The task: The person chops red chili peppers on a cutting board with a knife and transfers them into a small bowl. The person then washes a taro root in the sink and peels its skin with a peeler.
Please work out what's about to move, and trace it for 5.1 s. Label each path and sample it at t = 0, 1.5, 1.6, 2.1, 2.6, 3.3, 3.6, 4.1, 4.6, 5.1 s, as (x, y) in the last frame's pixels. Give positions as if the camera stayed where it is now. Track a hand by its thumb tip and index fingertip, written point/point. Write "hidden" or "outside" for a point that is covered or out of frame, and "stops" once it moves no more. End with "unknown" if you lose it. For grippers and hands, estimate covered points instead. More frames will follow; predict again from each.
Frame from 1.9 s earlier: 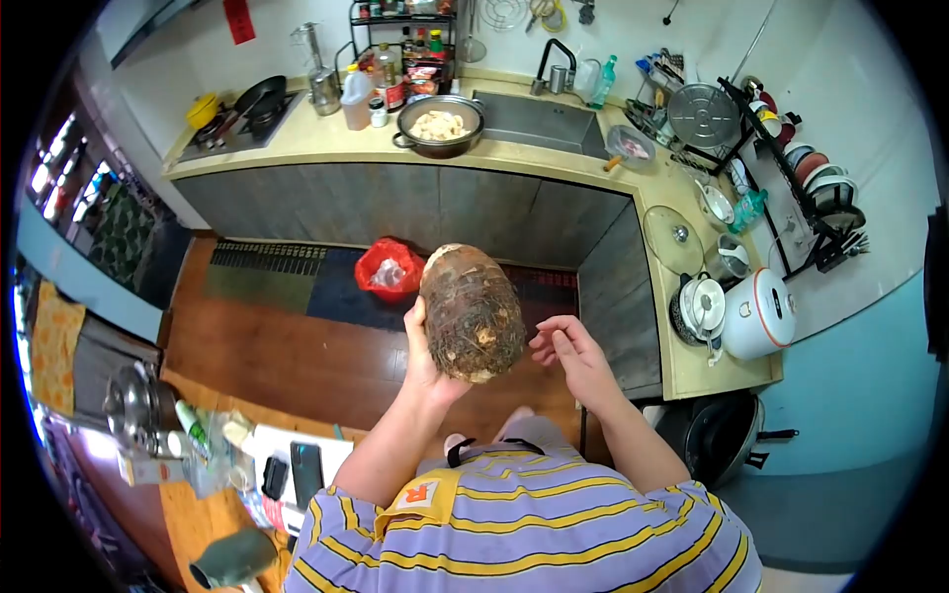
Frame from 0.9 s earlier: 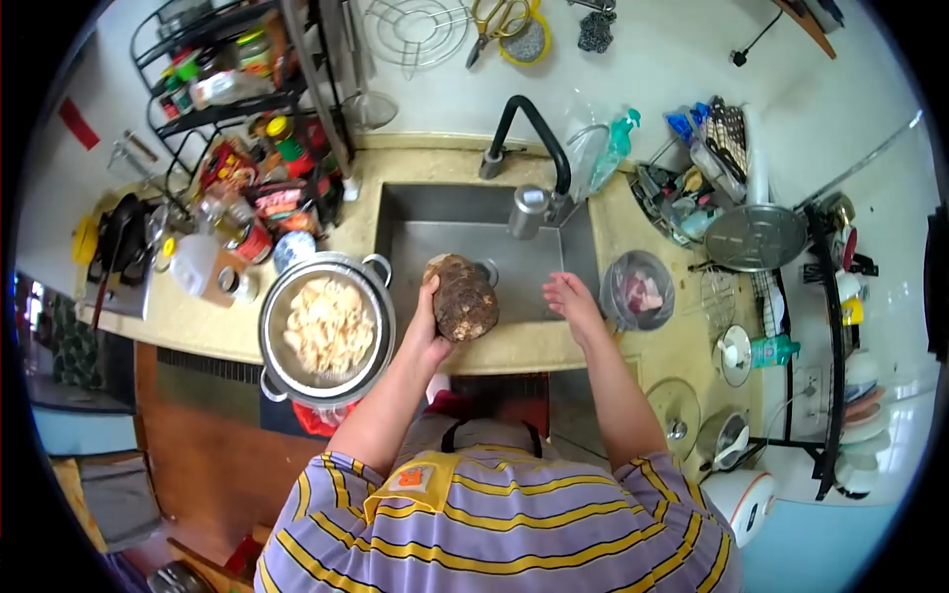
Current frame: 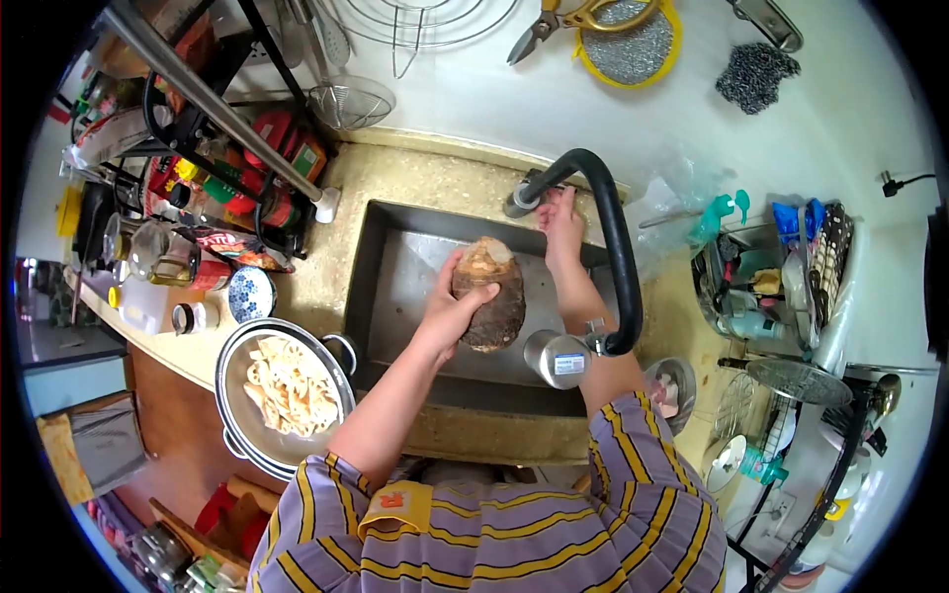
large brown taro root: (491, 295) (546, 354) (556, 349) (543, 343) (538, 355) (518, 349) (511, 344) (541, 359) (554, 344) (546, 345)
left hand: (495, 287)/(466, 252) (549, 309)/(554, 311) (552, 311)/(556, 312) (530, 313)/(537, 307) (538, 332)/(531, 311) (515, 324)/(531, 320) (512, 323)/(524, 313) (524, 334)/(546, 347) (535, 301)/(544, 305) (515, 303)/(528, 304)
right hand: (570, 186)/(542, 191) (558, 334)/(581, 313) (555, 334)/(585, 311) (537, 344)/(571, 323) (567, 340)/(566, 322) (547, 327)/(548, 314) (529, 341)/(547, 326) (567, 310)/(555, 320) (596, 333)/(595, 323) (589, 327)/(562, 322)

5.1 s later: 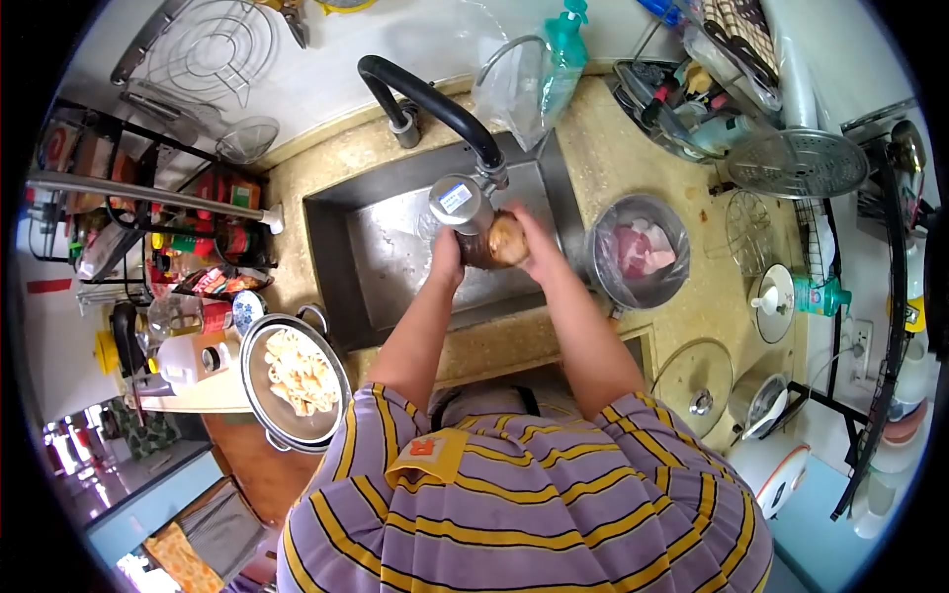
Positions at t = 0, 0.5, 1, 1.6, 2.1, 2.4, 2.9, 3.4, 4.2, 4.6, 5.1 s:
large brown taro root: (495, 242) (512, 249) (500, 257) (512, 261) (502, 268) (520, 260) (524, 264) (487, 259) (471, 247) (493, 273) (488, 269)
left hand: (452, 217)/(470, 214) (489, 216)/(480, 215) (468, 225)/(489, 223) (486, 224)/(494, 219) (456, 222)/(447, 223) (460, 196)/(481, 206) (498, 198)/(521, 209) (457, 234)/(496, 238) (453, 224)/(478, 226) (472, 237)/(492, 244) (453, 230)/(473, 231)
right hand: (514, 203)/(496, 213) (501, 233)/(510, 222) (508, 237)/(505, 232) (502, 249)/(515, 232) (514, 247)/(502, 247) (536, 237)/(515, 247) (544, 245)/(523, 252) (470, 270)/(504, 223) (469, 250)/(486, 229) (490, 216)/(488, 224) (464, 232)/(477, 216)

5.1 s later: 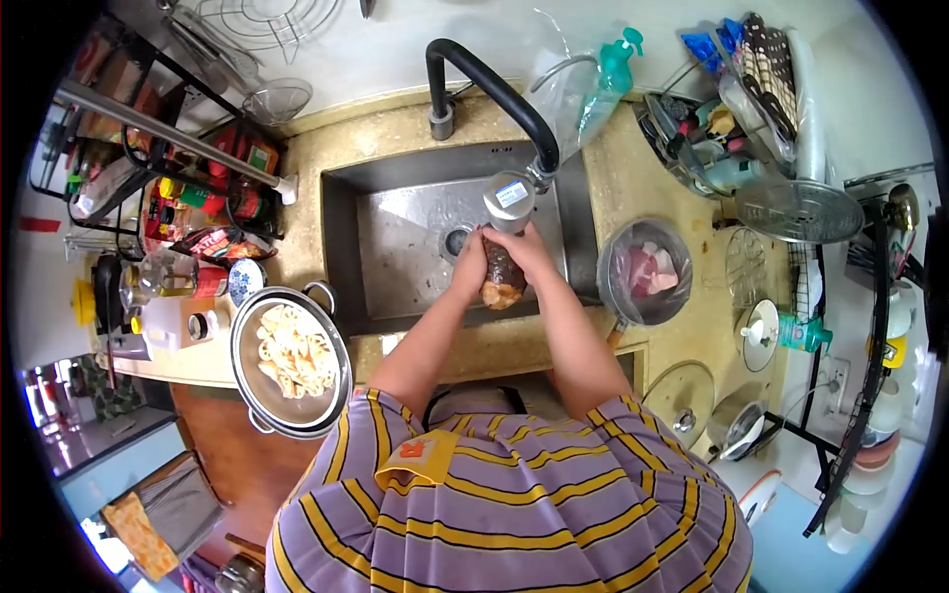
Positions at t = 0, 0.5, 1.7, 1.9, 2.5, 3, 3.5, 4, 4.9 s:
large brown taro root: (503, 270) (497, 271) (490, 249) (492, 249) (500, 262) (500, 257) (496, 262) (486, 266) (482, 266)
left hand: (474, 227)/(491, 232) (505, 264)/(484, 238) (506, 278)/(477, 224) (506, 275)/(474, 222) (503, 294)/(494, 233) (478, 225)/(497, 231) (472, 228)/(503, 235) (459, 240)/(497, 243) (457, 253)/(497, 252)
right hand: (486, 231)/(498, 218) (506, 235)/(500, 233) (498, 216)/(495, 216) (508, 220)/(494, 223) (489, 222)/(480, 234) (523, 224)/(495, 231) (505, 239)/(504, 232) (492, 243)/(498, 229) (507, 230)/(495, 227)

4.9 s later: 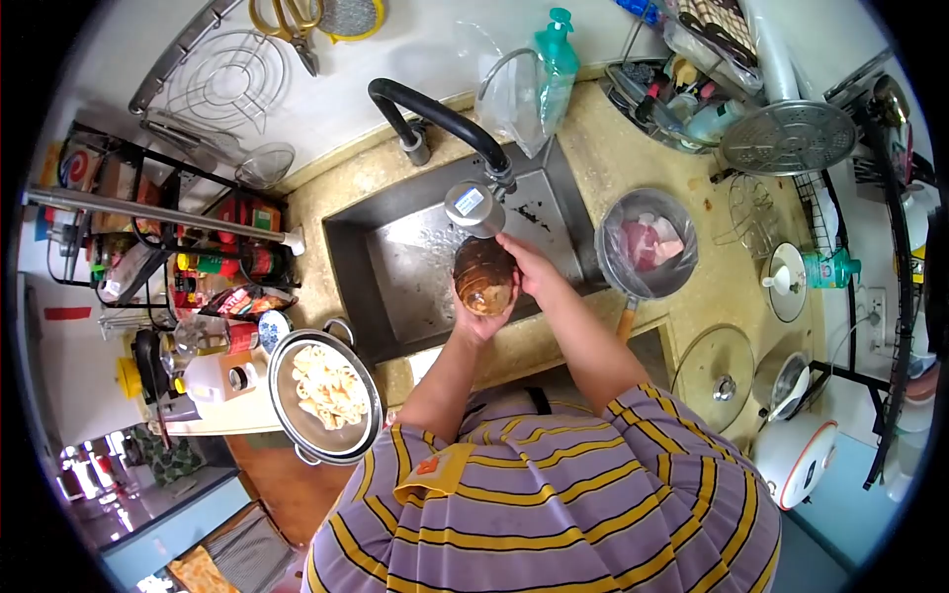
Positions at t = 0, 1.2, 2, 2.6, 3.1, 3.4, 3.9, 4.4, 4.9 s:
large brown taro root: (483, 274) (488, 277) (500, 275) (516, 262) (522, 255) (525, 256) (526, 245) (509, 258) (497, 269)
left hand: (457, 267)/(494, 258) (473, 271)/(506, 266) (465, 254)/(510, 256) (512, 239)/(501, 236) (503, 203)/(521, 226) (518, 222)/(506, 225) (523, 228)/(509, 232) (474, 233)/(499, 233) (484, 240)/(500, 240)
right hand: (498, 235)/(489, 234) (502, 228)/(495, 231) (488, 252)/(494, 231) (522, 230)/(528, 232) (539, 219)/(530, 224) (534, 222)/(535, 224) (522, 218)/(530, 215) (521, 225)/(518, 218) (507, 255)/(512, 231)

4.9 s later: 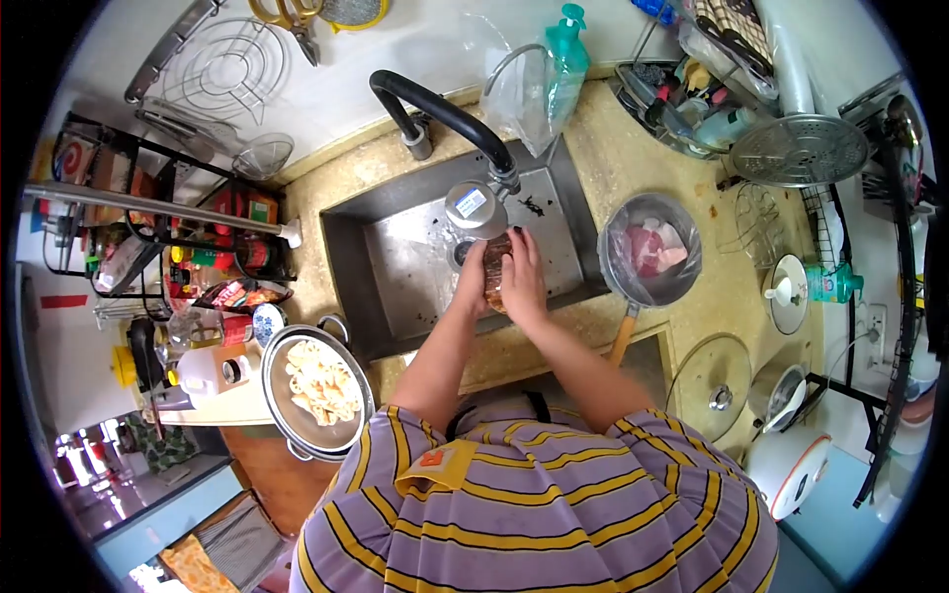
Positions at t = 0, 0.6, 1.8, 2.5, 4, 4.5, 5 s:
large brown taro root: (497, 270) (486, 260) (463, 250) (471, 275) (480, 263) (505, 259) (505, 274)
left hand: (484, 239)/(501, 240) (442, 241)/(477, 230) (426, 248)/(454, 227) (466, 285)/(444, 263) (473, 265)/(456, 252) (511, 282)/(488, 246) (468, 260)/(499, 262)
right hand: (508, 256)/(513, 231) (503, 230)/(480, 238) (478, 244)/(495, 225) (483, 246)/(490, 240) (524, 219)/(501, 225) (524, 221)/(503, 227) (519, 223)/(501, 233)

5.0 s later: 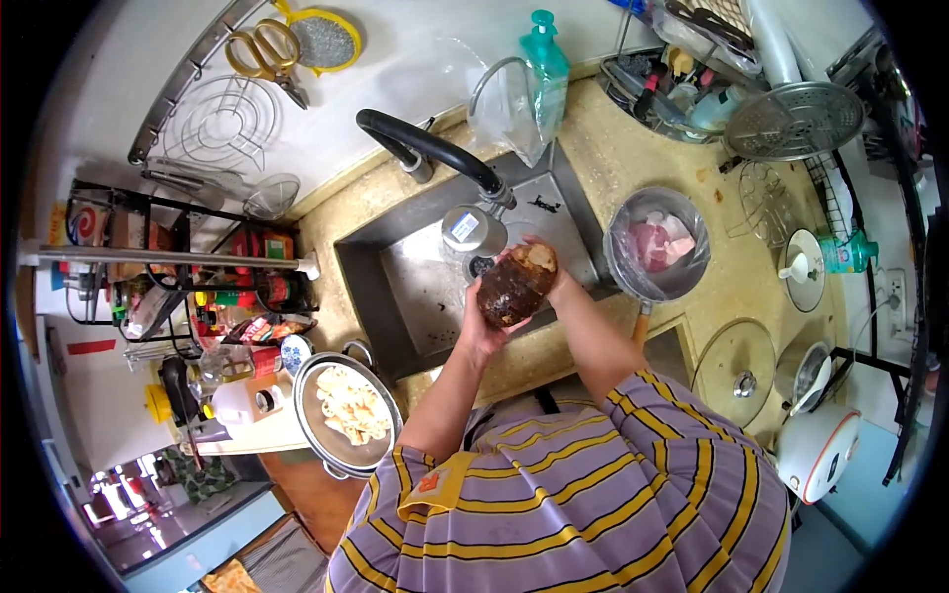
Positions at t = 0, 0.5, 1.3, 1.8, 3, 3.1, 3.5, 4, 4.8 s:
large brown taro root: (516, 285) (514, 269) (531, 270) (525, 277) (495, 284) (511, 294) (484, 269) (519, 275) (490, 271)
left hand: (477, 276)/(509, 274) (475, 244)/(501, 242) (505, 243)/(523, 237) (504, 233)/(523, 234) (476, 257)/(509, 256) (482, 262)/(514, 264) (467, 248)/(487, 243) (480, 253)/(525, 260) (478, 239)/(499, 236)
right hand: (525, 233)/(508, 245) (525, 260)/(528, 245) (520, 292)/(550, 238) (519, 287)/(529, 248) (496, 268)/(503, 244) (502, 243)/(505, 247) (484, 269)/(493, 247) (532, 221)/(505, 242) (493, 256)/(507, 230)

